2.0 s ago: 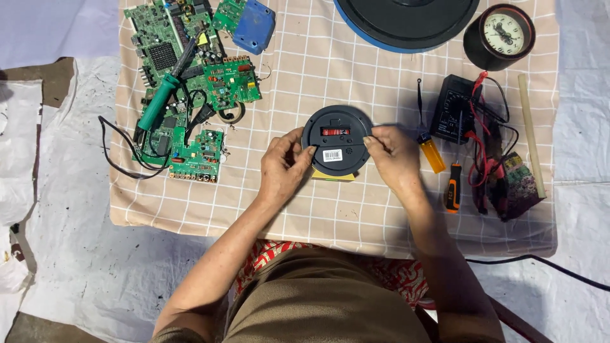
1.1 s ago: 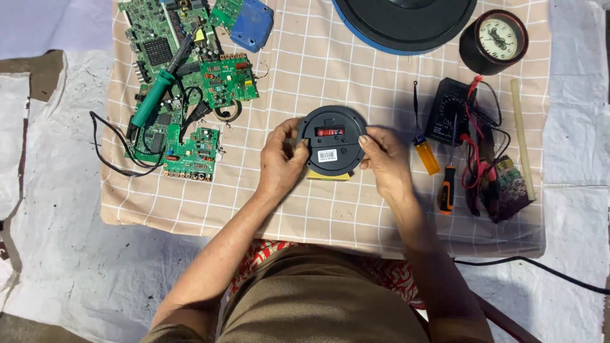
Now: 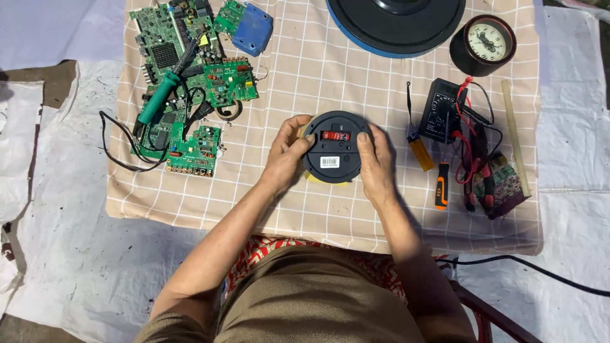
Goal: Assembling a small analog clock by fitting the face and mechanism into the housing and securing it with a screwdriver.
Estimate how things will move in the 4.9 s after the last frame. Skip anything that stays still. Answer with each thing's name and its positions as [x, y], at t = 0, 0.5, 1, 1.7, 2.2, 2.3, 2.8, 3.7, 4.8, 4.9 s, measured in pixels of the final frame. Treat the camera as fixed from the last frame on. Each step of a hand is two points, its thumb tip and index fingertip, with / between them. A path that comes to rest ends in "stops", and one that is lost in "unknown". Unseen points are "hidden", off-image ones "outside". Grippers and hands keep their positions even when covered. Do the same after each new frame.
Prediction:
yellow alarm clock: [335, 148] [337, 152] [334, 152] [329, 149] [328, 133] [326, 104] [311, 25] [331, 42] [352, 66] [352, 66]
left hand: [314, 137]/[311, 118] [317, 132]/[313, 119] [311, 127]/[307, 123] [320, 143]/[304, 111] [319, 141]/[311, 107] [319, 115]/[305, 82] [314, 55]/[288, 25] [344, 77]/[332, 49] [329, 86]/[333, 41] [329, 85]/[332, 41]
right hand: [361, 131]/[360, 121] [355, 132]/[361, 123] [352, 130]/[356, 122] [349, 136]/[358, 118] [347, 147]/[365, 113] [359, 142]/[375, 116] [383, 156]/[386, 148] [329, 35]/[367, 17] [366, 72]/[367, 22] [366, 70]/[367, 21]

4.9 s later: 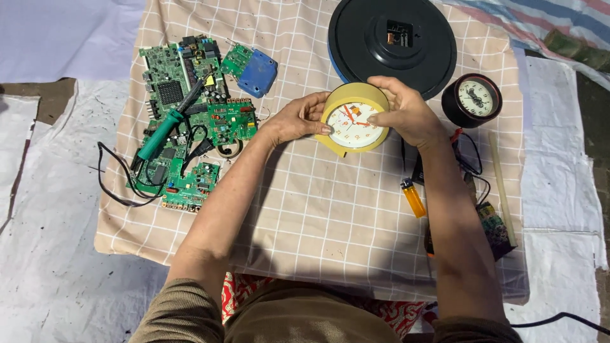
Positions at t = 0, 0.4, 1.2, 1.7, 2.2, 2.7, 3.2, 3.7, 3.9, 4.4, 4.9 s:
yellow alarm clock: [354, 118] [351, 121] [339, 135] [342, 133] [337, 130] stops
small black clock with red rim: [472, 100] [472, 100] [472, 100] [472, 100] [472, 100] [470, 100] [473, 98] [484, 97] [479, 98] [472, 98] [470, 100]
left hand: [331, 136]/[336, 94] [334, 125]/[334, 94] [366, 123]/[365, 115] [353, 119]/[358, 97] [251, 214]/[252, 201] [280, 209]/[283, 201] [291, 212]/[291, 208] stops
right hand: [367, 127]/[369, 82] [366, 122]/[375, 90] [338, 147]/[331, 158] [368, 160]/[366, 158] [483, 97]/[493, 105] [464, 94]/[498, 88] [448, 98]/[485, 83] [464, 97]/[498, 85] [458, 98]/[494, 84] [444, 108]/[481, 86] [440, 111]/[481, 86]

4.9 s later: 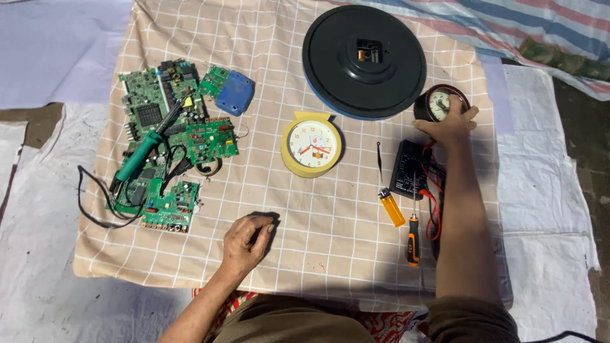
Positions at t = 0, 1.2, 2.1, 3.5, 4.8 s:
yellow alarm clock: [312, 145] [312, 145] [306, 135] [299, 130] [299, 130]
small black clock with red rim: [442, 110] [446, 106] [355, 176] [342, 199] [329, 246]
left hand: [272, 223]/[273, 221] [277, 223]/[277, 221] [318, 167]/[297, 125] [334, 204]/[326, 183] [297, 220]/[318, 213]
right hand: [414, 121]/[451, 95] [412, 122]/[456, 96] [336, 209]/[359, 163] [383, 208]/[382, 190] [369, 231]/[361, 219]

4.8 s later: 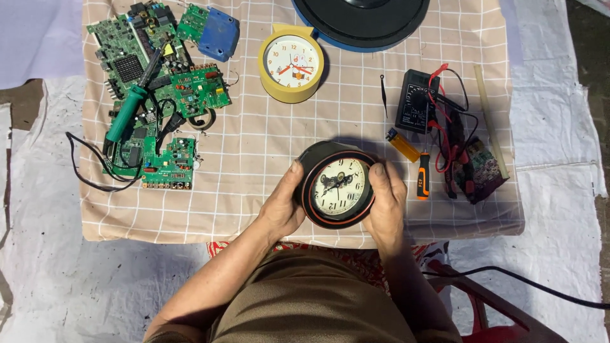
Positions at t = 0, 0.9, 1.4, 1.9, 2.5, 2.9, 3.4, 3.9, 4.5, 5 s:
small black clock with red rim: [335, 185] [331, 184] [328, 182] [348, 168] [337, 176] [335, 167] [324, 162] [323, 165] [315, 165] [328, 170]
left hand: [298, 162]/[320, 155] [285, 155]/[322, 153] [283, 153]/[321, 151] [310, 173]/[324, 160] [338, 207]/[308, 136] [320, 172]/[306, 140] [323, 166]/[291, 137] [325, 171]/[288, 139] [311, 168]/[278, 136] [310, 176]/[288, 139]
right hand: [376, 162]/[366, 152] [368, 162]/[357, 142] [367, 165]/[362, 144] [377, 155]/[364, 149] [358, 179]/[356, 157] [337, 191]/[344, 158] [355, 168]/[338, 160] [326, 197]/[340, 160] [342, 191]/[345, 153] [337, 187]/[352, 154]

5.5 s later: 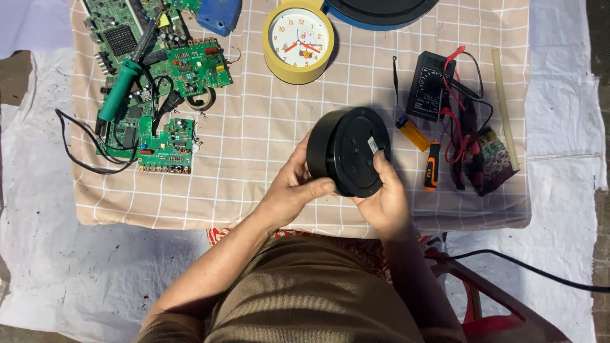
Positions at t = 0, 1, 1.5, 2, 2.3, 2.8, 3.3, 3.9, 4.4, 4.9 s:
small black clock with red rim: [349, 152] [334, 142] [331, 143] [330, 141] stops
left hand: [331, 182]/[316, 125] [323, 166]/[291, 128] [306, 167]/[293, 125] [300, 171]/[290, 134] [299, 169]/[288, 135] [308, 171]/[292, 129] [304, 171]/[290, 132] stops
right hand: [382, 148]/[353, 148] [358, 157]/[367, 146] [335, 176]/[341, 149] [332, 177]/[336, 166] [329, 178]/[332, 168] [328, 177]/[334, 166] [327, 173]/[336, 163] [328, 171]/[339, 165] [329, 171]/[341, 165] [322, 172]/[337, 166]

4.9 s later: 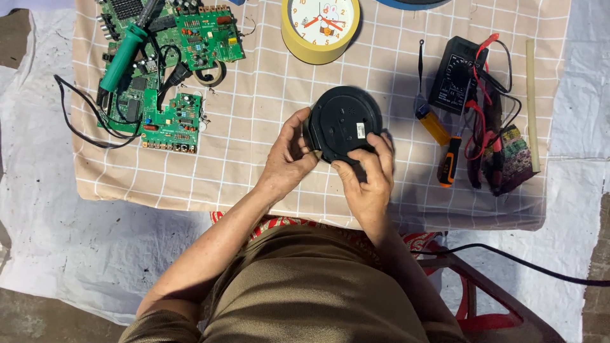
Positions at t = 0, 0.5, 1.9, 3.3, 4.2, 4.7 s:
left hand: [314, 158]/[305, 118] [315, 158]/[305, 120] [312, 136]/[306, 111] [323, 138]/[308, 113] [326, 127]/[323, 109] [337, 142]/[325, 113]
right hand: [336, 161]/[352, 155] [339, 162]/[353, 155] [341, 163]/[356, 140] [335, 166]/[359, 151] [372, 149]/[388, 126] [354, 168]/[365, 154]

